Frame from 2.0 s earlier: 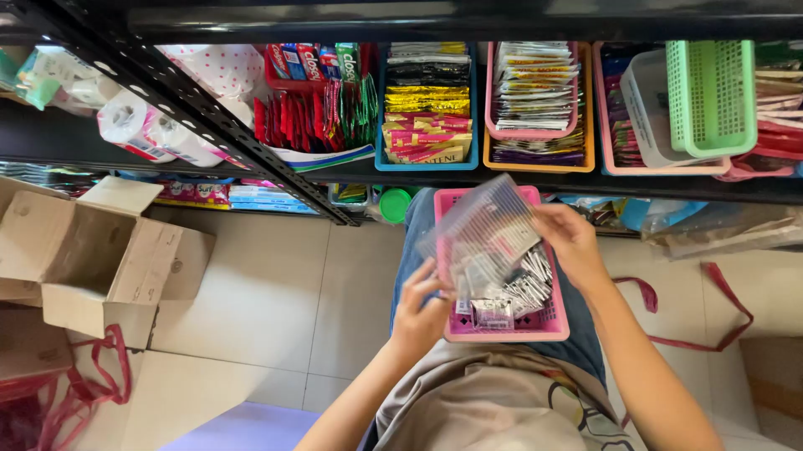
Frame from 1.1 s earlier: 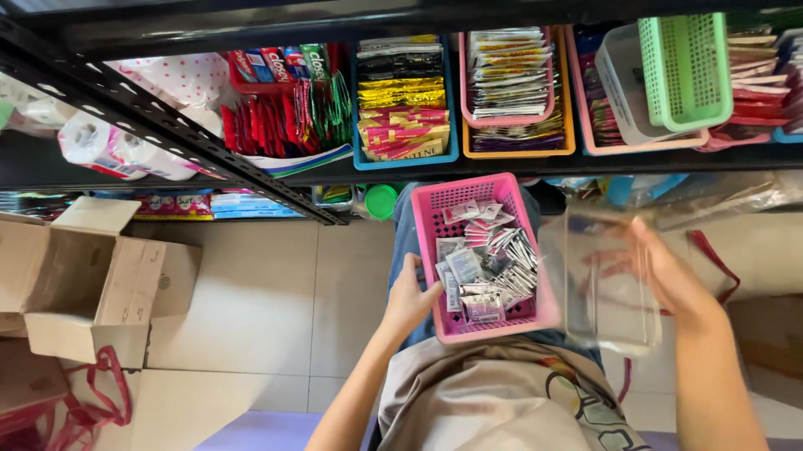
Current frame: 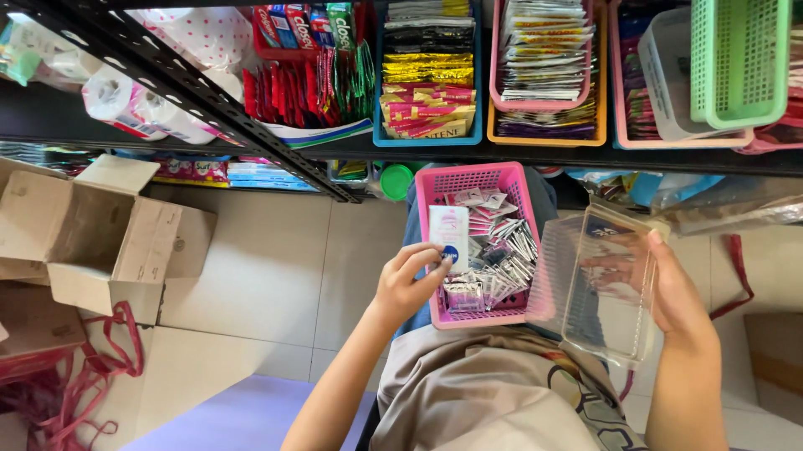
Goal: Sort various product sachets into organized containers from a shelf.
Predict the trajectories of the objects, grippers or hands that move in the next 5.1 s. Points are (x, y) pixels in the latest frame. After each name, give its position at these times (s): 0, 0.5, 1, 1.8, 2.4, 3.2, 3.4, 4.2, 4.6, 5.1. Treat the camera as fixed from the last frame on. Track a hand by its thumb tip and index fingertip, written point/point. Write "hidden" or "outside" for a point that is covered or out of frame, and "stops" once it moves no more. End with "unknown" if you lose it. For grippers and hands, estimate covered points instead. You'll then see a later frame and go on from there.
clear plastic container: (598, 283) (619, 278) (605, 280) (564, 265) (560, 258) stops
pink perforated basket: (483, 246) (483, 246) (466, 244) (461, 248) (458, 242) stops
white Nivea sachet: (449, 239) (457, 239) (433, 233) stops
bunch of green and silver sachets: hidden hidden hidden hidden hidden (481, 258) (487, 258) (487, 269) (487, 281) (504, 262)
left hand: (444, 263)/(446, 265) (444, 266)/(453, 261) (414, 250)/(399, 208) (416, 245)/(401, 208) (463, 304)/(458, 263) (464, 279)/(465, 235) (486, 290)/(472, 229) (486, 292)/(494, 285) (478, 292)/(486, 291) (466, 268)/(466, 250)
right hand: (654, 228)/(605, 230) (682, 230)/(639, 225) (644, 231)/(613, 239) (598, 218)/(584, 219) (629, 239)/(616, 225) (495, 269)/(498, 254) (496, 273)/(501, 252) (508, 279)/(510, 257) (507, 288)/(510, 253) (542, 265)/(550, 250)

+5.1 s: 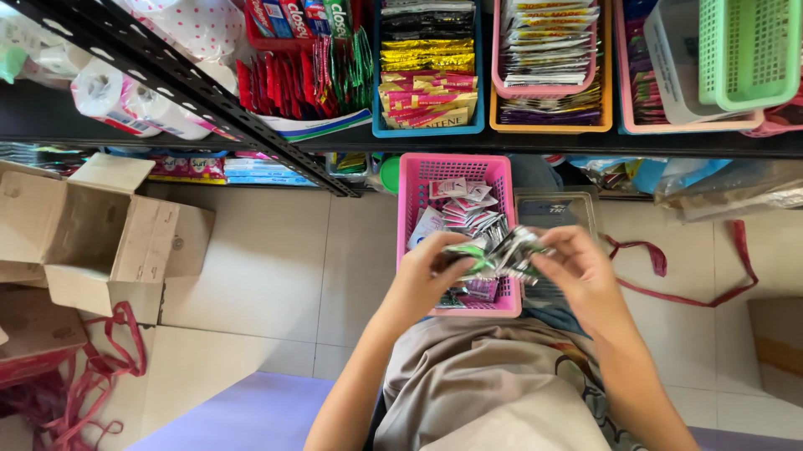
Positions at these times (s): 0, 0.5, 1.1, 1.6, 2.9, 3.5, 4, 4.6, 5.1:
bunch of green and silver sachets: (504, 254) (554, 228) (558, 224) (558, 225) (566, 222) stops
purple and silver sachet: hidden hidden hidden hidden hidden hidden hidden (486, 228) (460, 214)
left hand: (467, 261)/(466, 243) (435, 275)/(457, 261) (434, 262)/(447, 250) (431, 290)/(445, 254) (475, 291)/(475, 264) (443, 262)/(446, 242) (491, 271)/(485, 225) (486, 262)/(495, 224) (450, 222)/(450, 194)
right hand: (543, 257)/(551, 241) (582, 239)/(595, 223) (587, 238)/(601, 222) (587, 239)/(600, 223) (593, 234)/(607, 218) stops

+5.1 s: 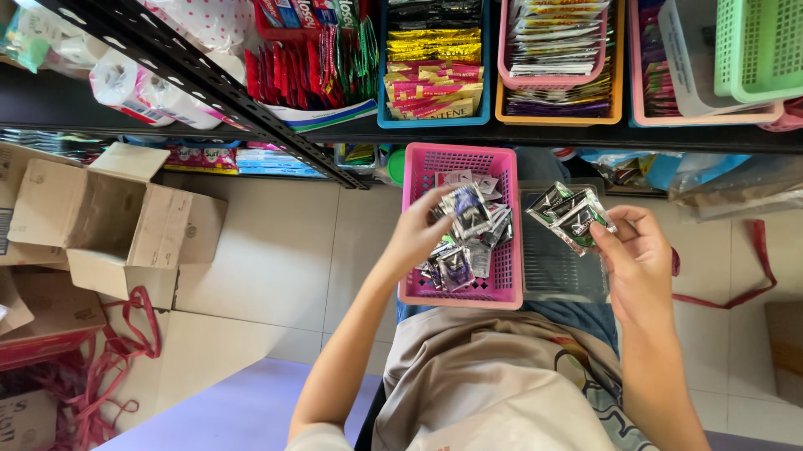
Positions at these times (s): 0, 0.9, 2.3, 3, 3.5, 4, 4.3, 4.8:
purple and silver sachet: (465, 209) (469, 176) (472, 186) hidden hidden hidden hidden hidden
dark purple and silver sachet: hidden hidden (496, 222) (480, 204) (453, 187) (427, 186) (432, 171) (432, 171)
dark blue and silver sachet: hidden hidden hidden hidden (471, 205) (471, 205) (468, 213) (439, 179)
left hand: (455, 217)/(455, 189) (457, 181)/(449, 169) (484, 249)/(496, 213) (468, 201)/(462, 198) (441, 185)/(437, 192) (433, 180)/(430, 184) (463, 226)/(466, 200) (443, 190)/(442, 185)

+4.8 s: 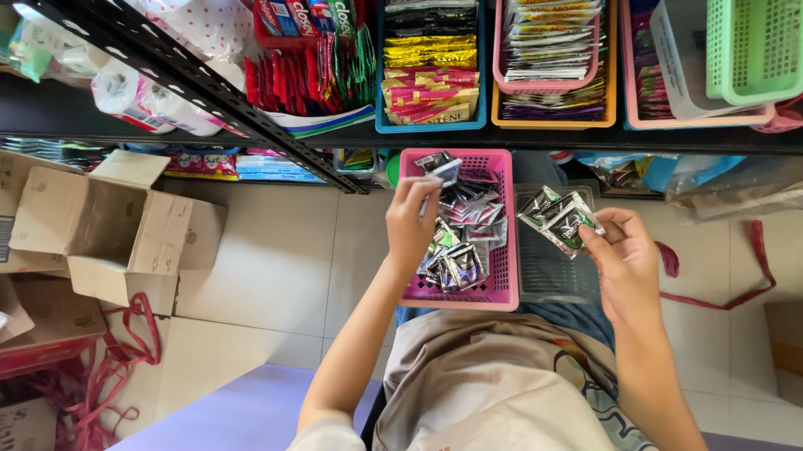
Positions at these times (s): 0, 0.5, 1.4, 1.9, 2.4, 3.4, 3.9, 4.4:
bunch of green and silver sachets: (560, 220) (559, 219) (572, 223) (587, 217) (574, 227) (564, 243) (572, 224) (563, 228)
white and pink Rexona sachet: hidden hidden (483, 207) (444, 174) (474, 249) (471, 255) stops
small bunch of silver and purple sachets: hidden hidden hidden hidden hidden (430, 216) (423, 172) (437, 181)
left hand: (441, 189)/(439, 184) (501, 256)/(504, 219) (471, 207)/(467, 204) (430, 181)/(434, 188) (469, 229)/(464, 233) (443, 212)/(434, 207) (426, 209)/(428, 160) (428, 176)/(415, 169)
right hand: (586, 231)/(598, 215) (586, 231)/(597, 215) (599, 227)/(607, 213) (613, 226)/(623, 214) (602, 231)/(609, 221) (589, 248)/(591, 234) (605, 233)/(615, 217) (592, 237)/(600, 223)

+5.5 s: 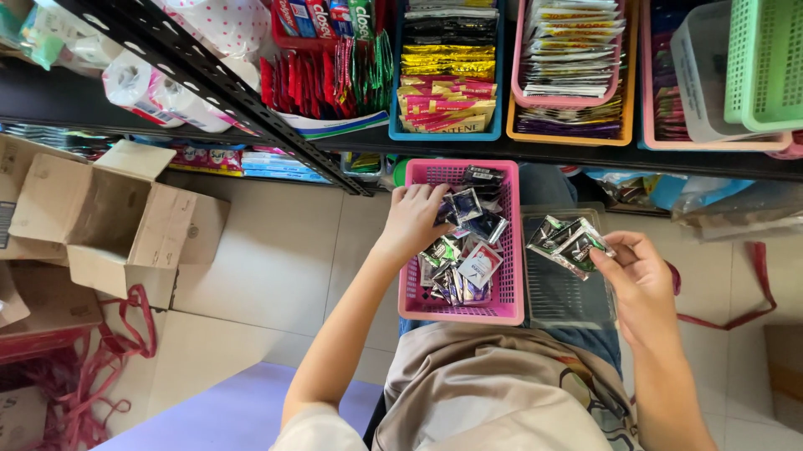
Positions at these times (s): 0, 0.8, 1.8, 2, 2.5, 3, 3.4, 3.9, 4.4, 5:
bunch of green and silver sachets: (568, 244) (572, 242) (548, 245) (551, 239) (515, 199) (522, 216) (532, 223) (540, 225) (531, 225) (526, 221)
small bunch of silver and purple sachets: (457, 207) (416, 172) (513, 227) (526, 229) hidden hidden hidden hidden hidden hidden
left hand: (453, 228)/(446, 185) (420, 177)/(406, 174) (538, 237)/(533, 216) (549, 241)/(544, 222) (503, 196)/(502, 184) (516, 211)/(518, 197) (525, 216)/(521, 204) (525, 215)/(523, 203) (540, 231)/(536, 216) (531, 223)/(526, 211)
right hand: (597, 256)/(605, 241) (603, 254)/(611, 242) (566, 249)/(576, 235) (572, 249)/(579, 225) (565, 237)/(569, 229) (559, 233)/(558, 228) (569, 221)/(573, 210) (582, 231)/(585, 220) (565, 286)/(551, 277) (560, 234)/(559, 222)

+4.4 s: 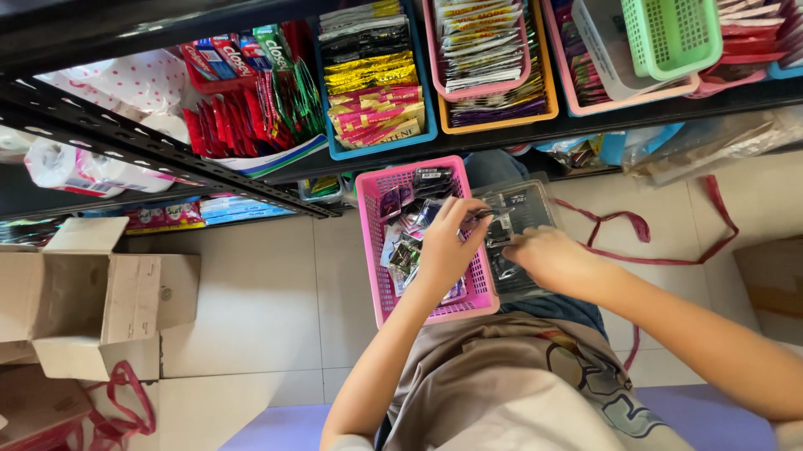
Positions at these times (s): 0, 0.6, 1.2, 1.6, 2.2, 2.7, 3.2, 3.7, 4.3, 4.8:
bunch of green and silver sachets: (479, 217) (477, 213) (496, 207) (508, 202) (506, 200) (501, 205) hidden hidden hidden hidden
green and black sachet: (404, 256) (404, 256) (404, 256) (404, 256) (404, 256) (404, 256) (404, 256) (408, 255) (408, 227) (463, 226)
green and silver sachet: hidden hidden hidden hidden hidden hidden hidden (385, 222) (381, 231) (414, 218)
left hand: (489, 220)/(482, 208) (479, 215)/(472, 204) (494, 211)/(494, 199) (500, 208)/(495, 197) (488, 197)/(500, 181) (485, 202)/(491, 174) (400, 189)/(393, 176) (376, 231)/(374, 224) (377, 232)/(375, 219) (405, 230)/(400, 228)
right hand: (531, 266)/(515, 259) (513, 217)/(509, 206) (517, 198)/(523, 198) (529, 201)/(528, 188) (536, 207)/(522, 194) (535, 203)/(515, 194) (487, 217)/(487, 204) (418, 264)/(409, 243) (418, 229)/(417, 214) (478, 232)/(476, 220)

